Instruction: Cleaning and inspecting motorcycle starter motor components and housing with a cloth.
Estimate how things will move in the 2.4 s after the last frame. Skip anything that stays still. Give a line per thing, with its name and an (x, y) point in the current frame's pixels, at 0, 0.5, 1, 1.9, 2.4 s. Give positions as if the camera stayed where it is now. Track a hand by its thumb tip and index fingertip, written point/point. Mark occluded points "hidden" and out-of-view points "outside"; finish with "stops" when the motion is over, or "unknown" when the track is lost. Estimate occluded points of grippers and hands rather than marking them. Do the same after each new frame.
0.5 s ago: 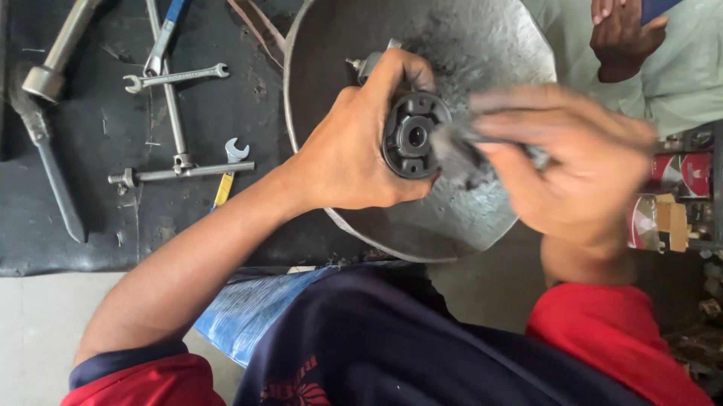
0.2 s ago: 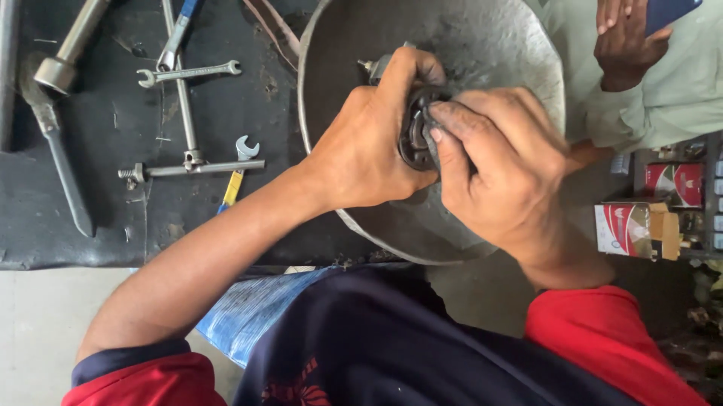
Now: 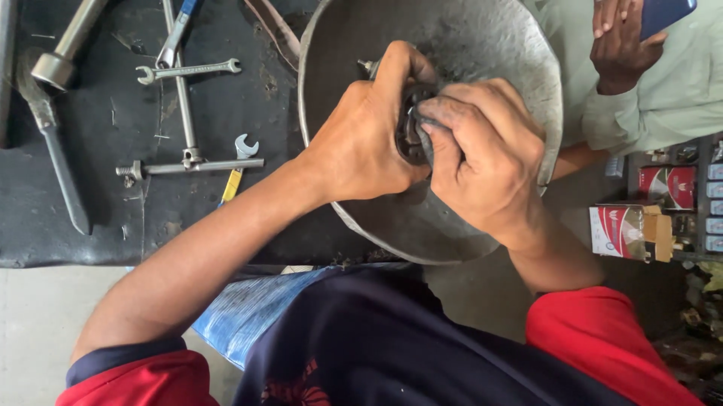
round black starter motor end cap: (419, 126) (419, 136) (420, 152) (420, 134) (405, 102)
dirty grey cloth: (427, 131) (428, 155) (417, 150) (434, 137) (416, 126)
left hand: (433, 147)/(424, 73) (426, 175)/(428, 84) (428, 199)/(440, 113) (428, 178)/(439, 89) (412, 133)/(399, 58)
right hand: (431, 113)/(432, 102) (435, 133)/(423, 132) (446, 168)/(427, 160) (432, 129)/(424, 105) (421, 109)/(421, 102)

